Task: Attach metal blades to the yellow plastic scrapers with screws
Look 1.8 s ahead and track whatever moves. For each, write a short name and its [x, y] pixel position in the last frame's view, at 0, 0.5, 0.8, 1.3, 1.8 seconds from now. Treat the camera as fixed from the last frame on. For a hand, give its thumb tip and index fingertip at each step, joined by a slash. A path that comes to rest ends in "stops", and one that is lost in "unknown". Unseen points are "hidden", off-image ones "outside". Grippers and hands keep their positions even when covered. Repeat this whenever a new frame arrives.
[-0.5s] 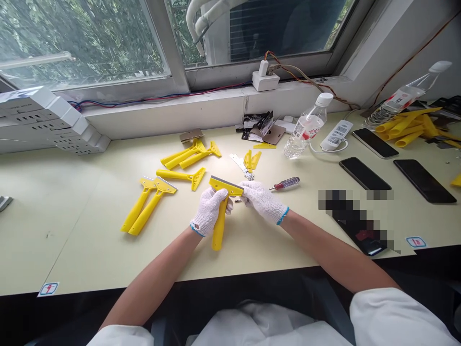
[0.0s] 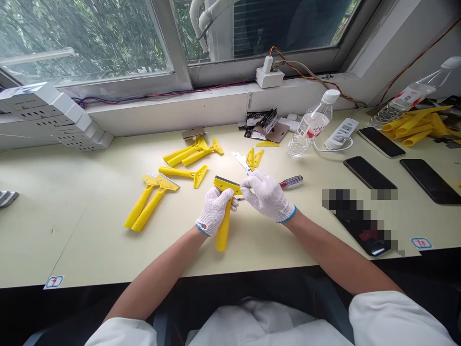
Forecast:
right hand: [244, 186]/[245, 190] [239, 193]/[240, 195] [240, 197]/[242, 188] [241, 196]/[242, 195] [242, 193]/[243, 198]

